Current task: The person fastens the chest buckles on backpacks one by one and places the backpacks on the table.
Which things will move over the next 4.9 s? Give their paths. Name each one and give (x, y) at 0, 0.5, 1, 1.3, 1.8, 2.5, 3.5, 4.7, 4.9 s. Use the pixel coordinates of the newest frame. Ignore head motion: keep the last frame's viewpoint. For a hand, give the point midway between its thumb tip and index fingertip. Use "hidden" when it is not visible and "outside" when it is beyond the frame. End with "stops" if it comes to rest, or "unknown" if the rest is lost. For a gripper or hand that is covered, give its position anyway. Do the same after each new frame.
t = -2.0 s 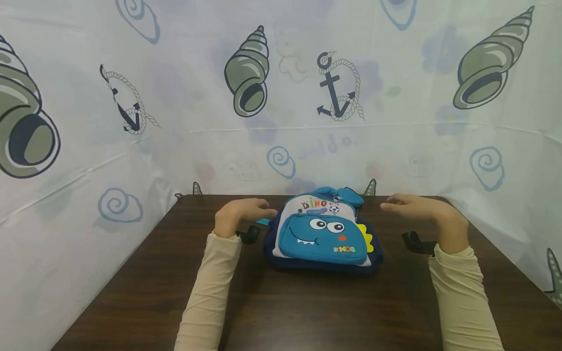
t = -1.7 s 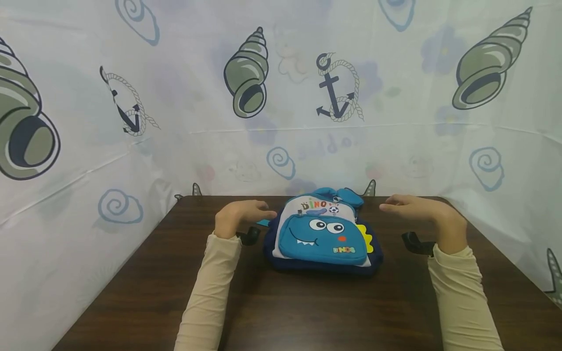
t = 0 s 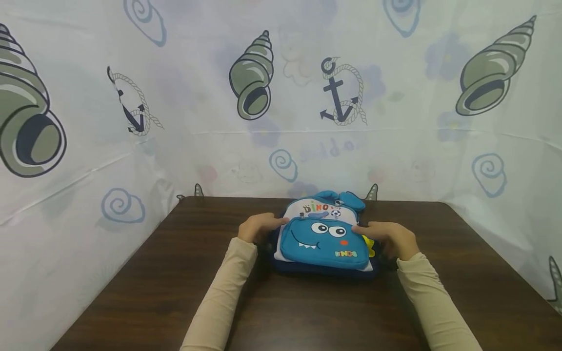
right hand: (356, 227) (352, 227) (354, 230) (356, 241) stops

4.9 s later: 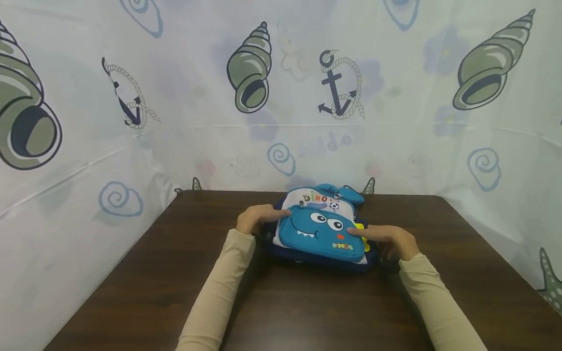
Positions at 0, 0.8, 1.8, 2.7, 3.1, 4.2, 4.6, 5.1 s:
left hand: (273, 214) (269, 210) (271, 202) (272, 199) (272, 199) (279, 191) stops

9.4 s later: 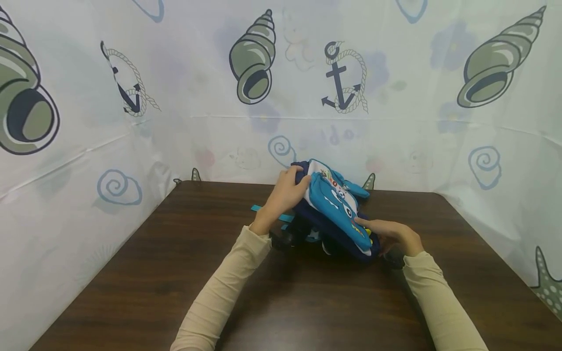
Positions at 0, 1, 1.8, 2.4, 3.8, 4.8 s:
blue dinosaur backpack: (332, 210) (336, 213) (339, 210) (342, 206) stops
left hand: (299, 171) (308, 172) (319, 163) (321, 162) (320, 157) (329, 159)

